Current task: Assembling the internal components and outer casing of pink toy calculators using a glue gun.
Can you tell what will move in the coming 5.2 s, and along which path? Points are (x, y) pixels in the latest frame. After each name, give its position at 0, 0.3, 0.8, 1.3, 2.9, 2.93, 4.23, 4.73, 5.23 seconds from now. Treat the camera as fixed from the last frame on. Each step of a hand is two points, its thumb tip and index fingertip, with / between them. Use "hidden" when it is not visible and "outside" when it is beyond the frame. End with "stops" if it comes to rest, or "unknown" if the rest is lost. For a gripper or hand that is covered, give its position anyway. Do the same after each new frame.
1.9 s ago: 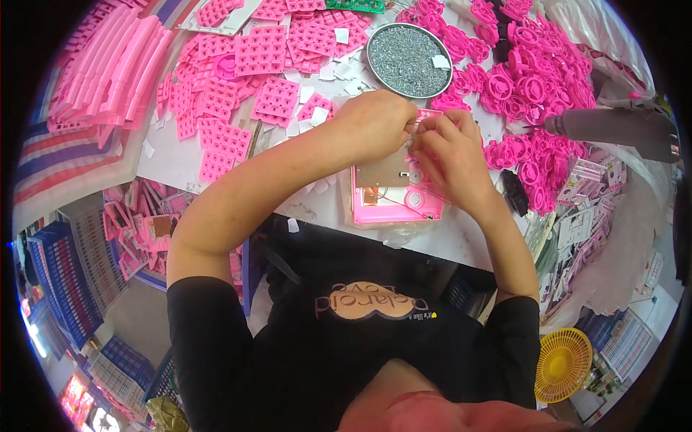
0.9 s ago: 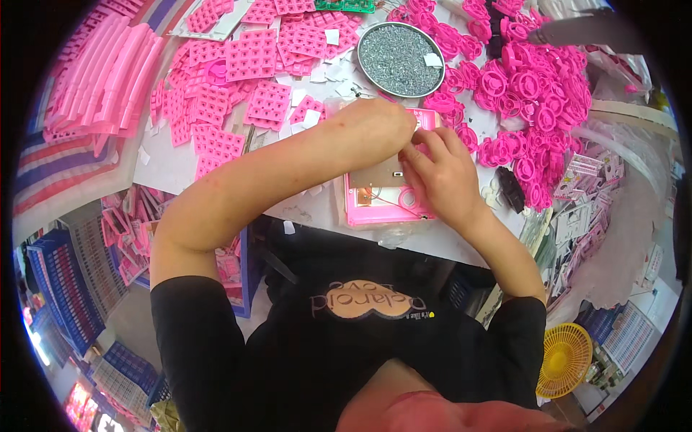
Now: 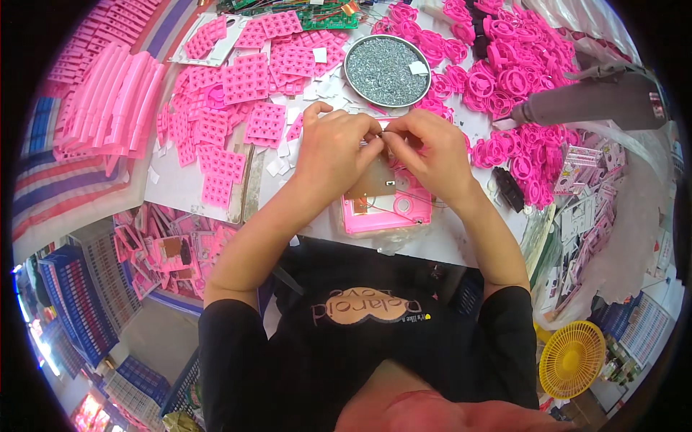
grey electric screwdriver: (595, 104) (595, 104) (595, 104) (595, 104) (595, 104) (595, 104) (595, 104) (575, 54) (578, 124)
white plastic motor module: hidden hidden hidden hidden (385, 184) (384, 181) (377, 174) (390, 169) (390, 169)
left hand: (378, 140)/(375, 132) (377, 145)/(371, 139) (363, 148)/(360, 145) (359, 166)/(359, 163) (363, 159)/(361, 152) (362, 158)/(361, 152) (374, 156)/(369, 152) (389, 84)/(382, 79) (398, 118)/(395, 113)
right hand: (388, 139)/(392, 129) (397, 146)/(395, 134) (412, 185)/(400, 176) (447, 12)/outside (415, 193)/(401, 159) (414, 190)/(401, 155) (400, 195)/(389, 161) (560, 57)/(548, 20) (510, 120)/(516, 65)

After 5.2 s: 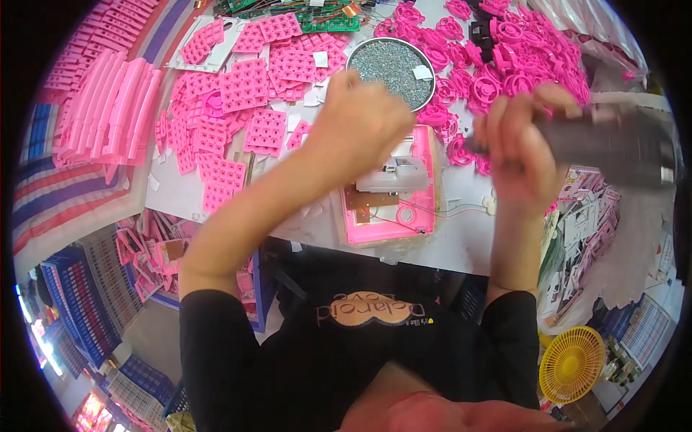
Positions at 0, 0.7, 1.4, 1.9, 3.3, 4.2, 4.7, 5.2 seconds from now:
grey electric screwdriver: (589, 143) (555, 222) (518, 234) (580, 96) (580, 96) (582, 199) (550, 132) (493, 111)
white plastic motor module: (394, 177) (393, 178) (385, 182) (397, 179) (381, 143) (398, 144) (402, 140) (296, 178)
left hand: (402, 126)/(398, 121) (387, 195)/(383, 166) (374, 199)/(369, 176) (371, 194)/(366, 172) (375, 86)/(370, 79) (393, 172)/(400, 168) (390, 155)/(394, 141) (390, 157)/(391, 136)
right hand: (521, 140)/(530, 79) (450, 210)/(465, 167) (389, 201)/(404, 179) (397, 200)/(390, 136) (404, 155)/(406, 133) (501, 196)/(516, 141) (458, 112)/(472, 93) (406, 111)/(420, 99)

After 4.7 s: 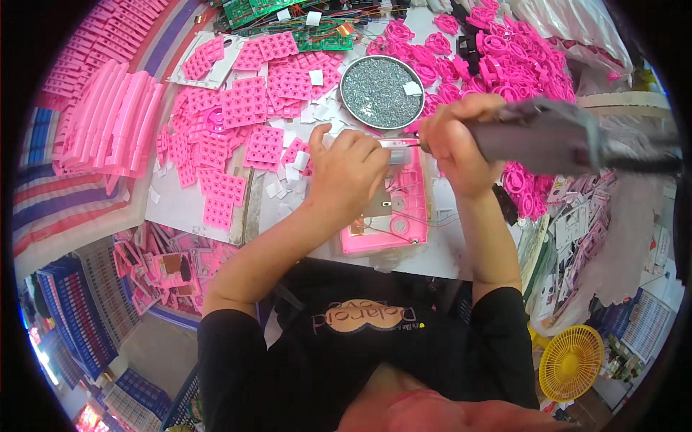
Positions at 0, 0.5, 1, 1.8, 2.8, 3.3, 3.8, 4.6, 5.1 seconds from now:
grey electric screwdriver: (530, 138) (476, 123) (514, 19) stops
pink toy casing with circuit board: (385, 197) (385, 197) (246, 259) hidden hidden hidden hidden hidden hidden
white plastic motor module: (394, 154) (296, 191) (199, 237) hidden hidden hidden hidden hidden hidden
round pink dial: hidden hidden hidden hidden (417, 184) (392, 226) (399, 199) (392, 203) hidden
pink toy casing panel: hidden hidden hidden hidden hidden hidden hidden (74, 90) (413, 224)
left hand: (383, 169)/(386, 155) (383, 171)/(383, 151) (217, 250)/(200, 200) (252, 274)/(251, 268) (410, 207)/(410, 193) (391, 238)/(393, 207) (380, 250)/(390, 217) unknown
right hand: (443, 126)/(455, 108) (397, 127)/(409, 116) (522, 104)/(526, 94) (554, 115)/(556, 107) (434, 197)/(438, 160) (406, 227)/(408, 213) (403, 194)/(408, 189) (399, 195)/(403, 186) (436, 258)/(414, 213)

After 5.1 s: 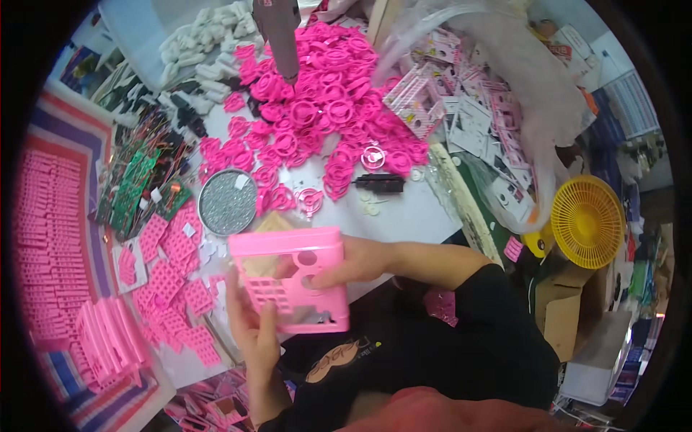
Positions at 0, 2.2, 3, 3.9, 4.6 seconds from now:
pink toy casing panel: (290, 281) (259, 284) (261, 286) (262, 285) (246, 286)
left hand: (273, 306)/(228, 270) (269, 301)/(205, 284) (265, 308)/(205, 293) (271, 311)/(211, 293) (197, 300)/(208, 293)
right hand: (317, 292)/(286, 274) (282, 317)/(257, 271) (282, 317)/(256, 278) (286, 321)/(256, 278) (302, 311)/(281, 288)

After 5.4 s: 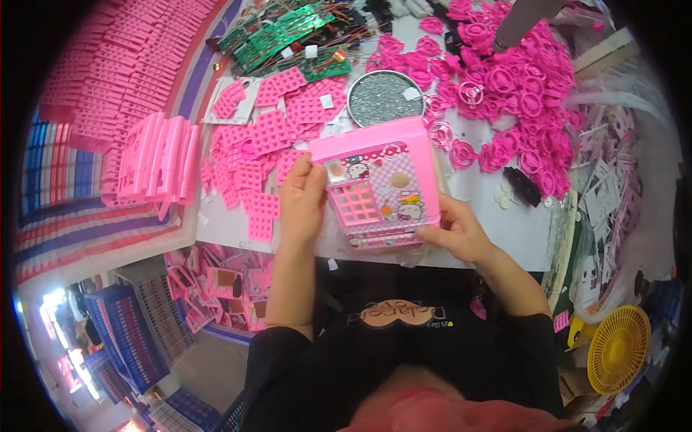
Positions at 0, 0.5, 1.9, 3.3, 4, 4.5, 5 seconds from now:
grey electric screwdriver: (527, 17) (527, 17) (527, 17) (527, 17) (527, 17) (527, 17) (541, 126)
pink toy casing panel: (376, 181) (381, 158) (400, 191) stops
printed cartoon faceplate card: (375, 195) (379, 180) hidden hidden hidden hidden hidden
small white plastic disc: hidden hidden (501, 202) hidden hidden (411, 201) (411, 201)
left hand: (319, 163)/(332, 151) (331, 177)/(323, 159) (397, 238)/(405, 216) (400, 229)/(403, 208) (399, 213)/(399, 195) (395, 106)/(387, 104) (413, 192)/(412, 186)
right hand: (419, 229)/(407, 201) (425, 175)/(423, 147) (483, 201)/(486, 186) (421, 196)/(423, 188) (422, 198)/(425, 187) (500, 106)/(515, 85) (476, 150)/(472, 102)

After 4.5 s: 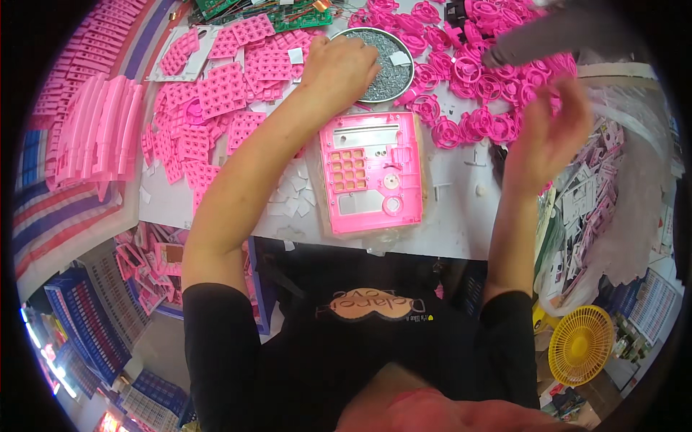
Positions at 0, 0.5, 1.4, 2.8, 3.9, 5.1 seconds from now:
grey electric screwdriver: (557, 36) (580, 140) (518, 200) (571, 47) (571, 47) hidden
pink button keypad: hidden hidden hidden (325, 184) (347, 213) (349, 170)
left hand: (379, 68)/(370, 64) (392, 170)/(393, 165) (386, 206)/(391, 188) (285, 170)/(304, 171) (330, 217)/(329, 196) (292, 209)/(287, 192)
right hand: (521, 97)/(540, 78) (501, 146)/(506, 87) (423, 189)/(436, 165) (404, 202)/(406, 182) (360, 215)/(363, 197) (363, 202)/(346, 157)

